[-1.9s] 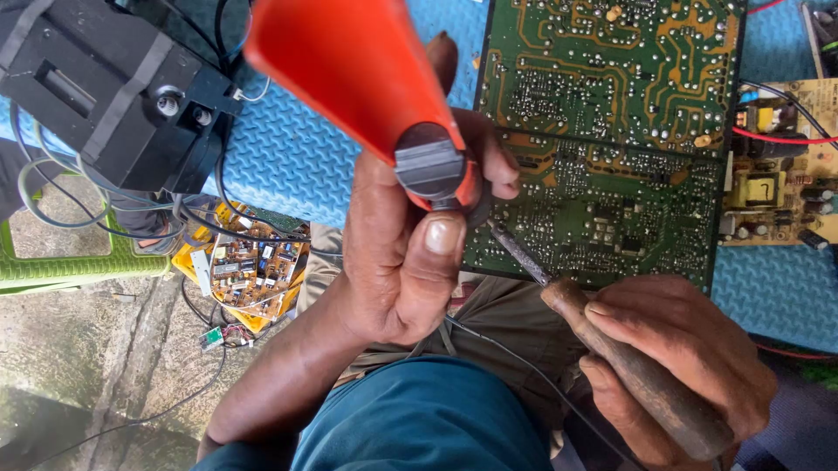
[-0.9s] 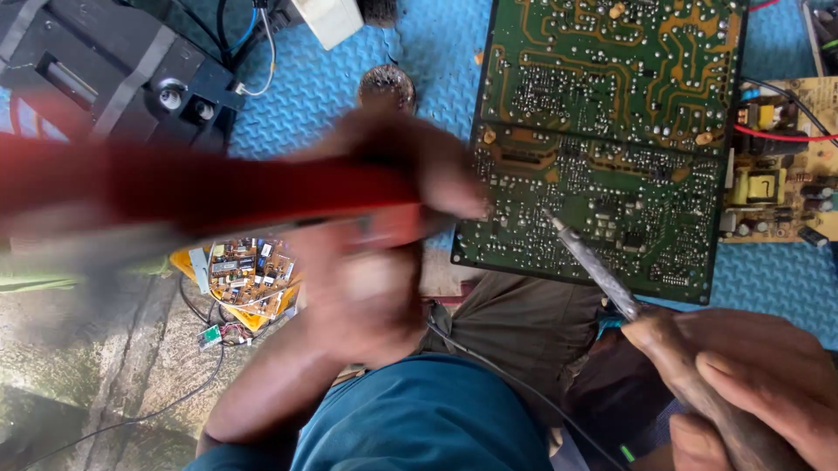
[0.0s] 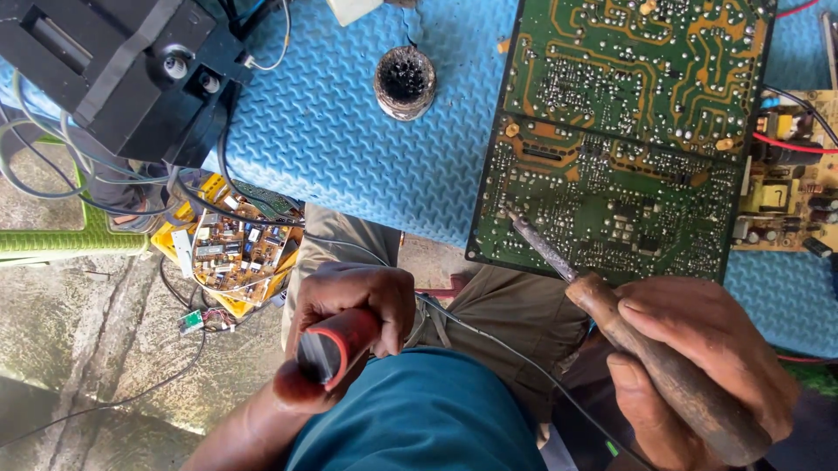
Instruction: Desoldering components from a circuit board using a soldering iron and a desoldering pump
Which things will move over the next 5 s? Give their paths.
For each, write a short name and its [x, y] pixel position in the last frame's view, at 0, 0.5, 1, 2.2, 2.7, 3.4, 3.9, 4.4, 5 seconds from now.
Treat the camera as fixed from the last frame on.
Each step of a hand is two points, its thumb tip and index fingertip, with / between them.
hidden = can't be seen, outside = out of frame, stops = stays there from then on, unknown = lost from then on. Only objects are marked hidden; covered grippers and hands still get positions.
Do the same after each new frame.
red desoldering pump: [338, 343] [374, 333] [392, 233] [495, 235] [164, 207] [417, 245] stops
wooden-handled soldering iron: [628, 330] [625, 327] [625, 331] [631, 339] [659, 368] [622, 337] [618, 329] [622, 325] [631, 324]
left hand: [274, 389]/[383, 354] [363, 335]/[406, 356] [452, 278]/[458, 189] [544, 281]/[551, 204] [205, 292]/[208, 169] [458, 273]/[450, 257] [464, 269]/[457, 251] stops
right hand: [624, 366]/[640, 321] [618, 360]/[633, 319] [618, 367]/[627, 315] [621, 375]/[633, 324] [672, 418]/[687, 367] [612, 372]/[635, 329] [615, 365]/[636, 322] [628, 360]/[640, 308] [637, 354]/[649, 306]

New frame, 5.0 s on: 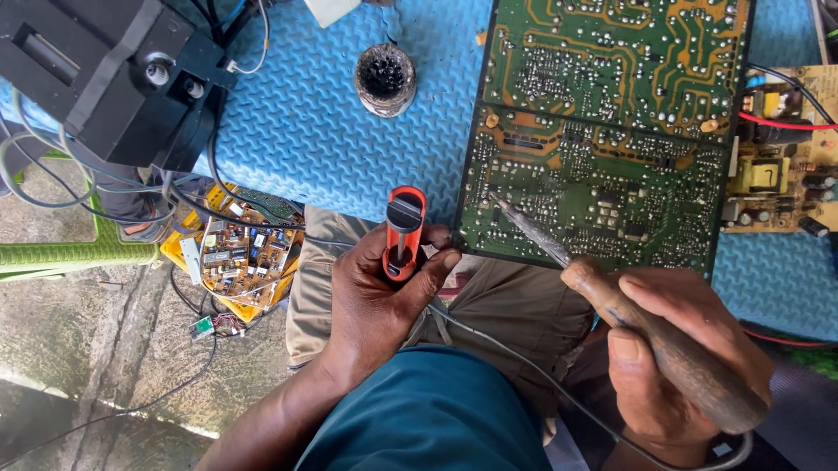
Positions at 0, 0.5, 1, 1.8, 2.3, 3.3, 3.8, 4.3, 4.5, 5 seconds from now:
red desoldering pump: [403, 235] [404, 235] [405, 234] [369, 248] [340, 313] [415, 178] [444, 229] [176, 274] [241, 276] [377, 235]
wooden-handled soldering iron: [618, 307] [613, 306] [620, 308] [613, 313] [615, 318] [616, 322] [658, 335] [656, 344] [624, 328] [618, 326]
left hand: [452, 258]/[445, 242] [454, 258]/[447, 240] [454, 257]/[447, 240] [384, 282]/[414, 277] [337, 334]/[395, 340] [491, 220]/[388, 13] [537, 248]/[536, 134] [175, 336]/[161, 247] [331, 291]/[288, 242] [425, 267]/[416, 229]
right hand: [624, 336]/[636, 289] [622, 331]/[635, 283] [628, 339]/[638, 290] [613, 338]/[627, 294] [613, 342]/[624, 302] [615, 345]/[635, 310] [651, 367]/[675, 324] [659, 373]/[680, 332] [629, 361]/[644, 314] [622, 353]/[639, 310]

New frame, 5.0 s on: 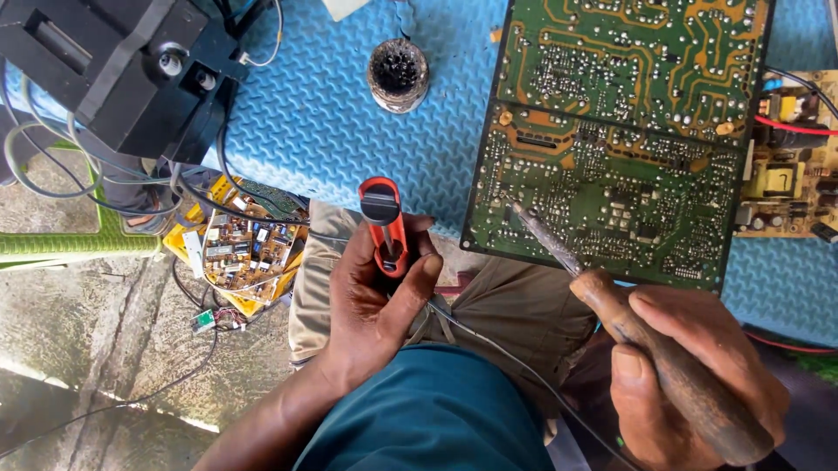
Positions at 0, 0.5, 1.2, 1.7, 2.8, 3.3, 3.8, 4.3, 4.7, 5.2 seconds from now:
red desoldering pump: [385, 229] [408, 233] [419, 235] [413, 237] [370, 224] [381, 226] [417, 219] stops
wooden-handled soldering iron: [627, 326] [618, 321] [595, 328] [578, 332] [484, 111] [488, 110] [693, 308] [619, 311] [611, 305] [625, 310]
left hand: [433, 263]/[424, 224] [461, 264]/[447, 234] [465, 258]/[453, 242] [464, 259]/[453, 240] [418, 245]/[410, 224] [427, 250]/[421, 227] [462, 251]/[448, 230] [468, 247]/[434, 249] [469, 250]/[455, 224] [471, 249]/[457, 225]
right hand: [632, 353]/[649, 309] [623, 351]/[634, 306] [594, 357]/[615, 316] [574, 361]/[597, 325] [470, 120]/[472, 87] [474, 122]/[477, 82] [699, 335]/[724, 283] [630, 346]/[638, 292] [608, 328]/[629, 294] [627, 346]/[647, 301]

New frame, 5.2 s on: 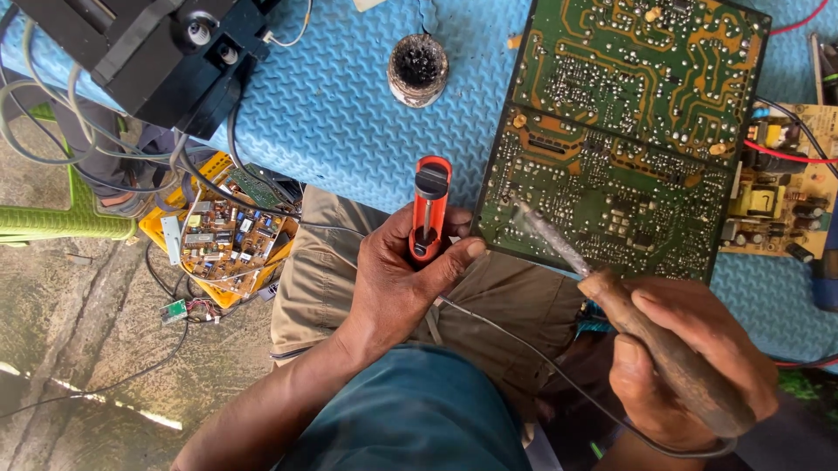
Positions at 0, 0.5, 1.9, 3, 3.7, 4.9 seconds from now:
wooden-handled soldering iron: [626, 311] [609, 309] [611, 314] [570, 331] [578, 331] [586, 332]
right hand: [628, 345]/[646, 304] [612, 333]/[627, 295] [612, 342]/[627, 301] [567, 361]/[596, 323] [570, 352]/[599, 323] [580, 355]/[605, 323]

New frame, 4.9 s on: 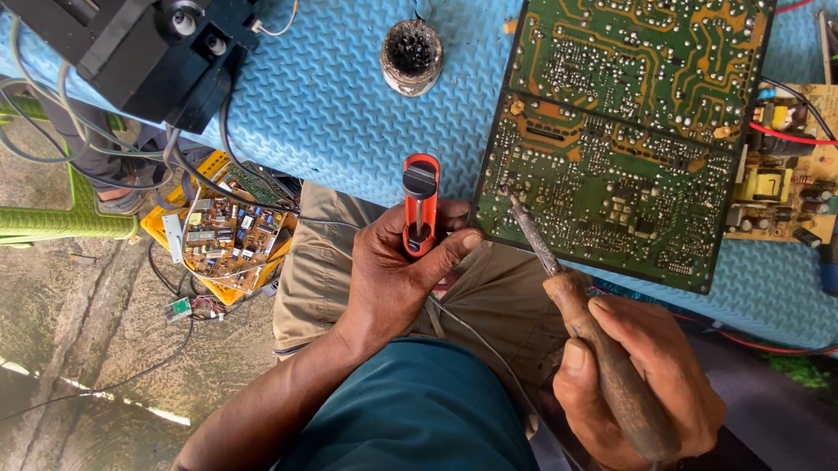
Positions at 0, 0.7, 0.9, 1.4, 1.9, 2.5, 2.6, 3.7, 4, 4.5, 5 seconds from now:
wooden-handled soldering iron: [587, 323] [592, 317] [598, 317] [599, 319] [599, 326] [587, 322] [586, 322] [570, 325] [570, 325] [562, 325] [569, 327]
right hand: [582, 347]/[606, 313] [587, 340]/[615, 305] [593, 336]/[617, 303] [593, 339]/[618, 303] [596, 344]/[620, 312] [587, 340]/[612, 310] [586, 341]/[611, 310] [566, 347]/[596, 315] [567, 344]/[596, 314] [552, 346]/[583, 320] [561, 344]/[592, 317]

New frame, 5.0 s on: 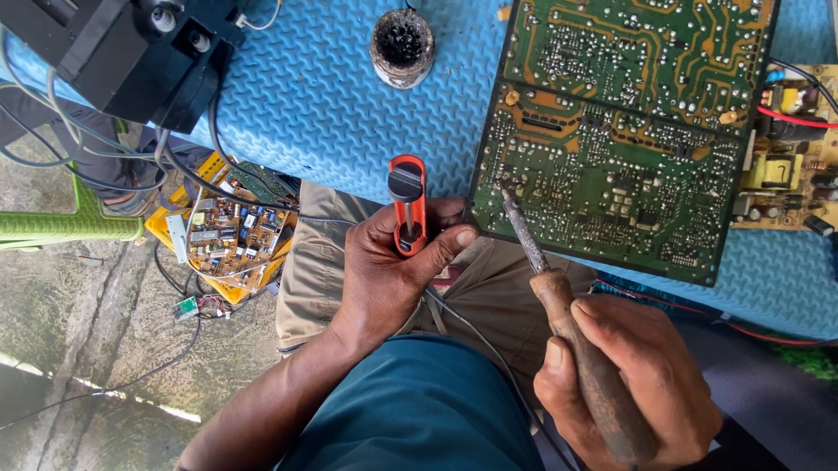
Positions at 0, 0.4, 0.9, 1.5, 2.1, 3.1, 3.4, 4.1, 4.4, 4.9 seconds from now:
red desoldering pump: [409, 207] [411, 204] [353, 282] [365, 246] [528, 72] [578, 52] [593, 55] [577, 58] [590, 55] [557, 87]
wooden-handled soldering iron: [568, 324] [575, 323] [575, 326] [574, 327] [576, 335] [575, 336] [581, 338] [581, 337] [579, 336] [577, 350]
left hand: [469, 237]/[461, 209] [468, 236]/[459, 207] [308, 315]/[412, 312] [398, 283]/[393, 238] [566, 153]/[543, 104] [611, 132]/[585, 109] [612, 142]/[596, 113] [602, 140]/[585, 108] [623, 134]/[603, 95] [583, 171]/[610, 51]
right hand: [560, 342]/[592, 314] [569, 343]/[600, 311] [564, 345]/[588, 316] [557, 355]/[592, 315] [565, 351]/[586, 322] [563, 357]/[587, 319] [569, 353]/[589, 322] [566, 354]/[588, 320] [563, 355]/[587, 321] [573, 377]/[598, 343]

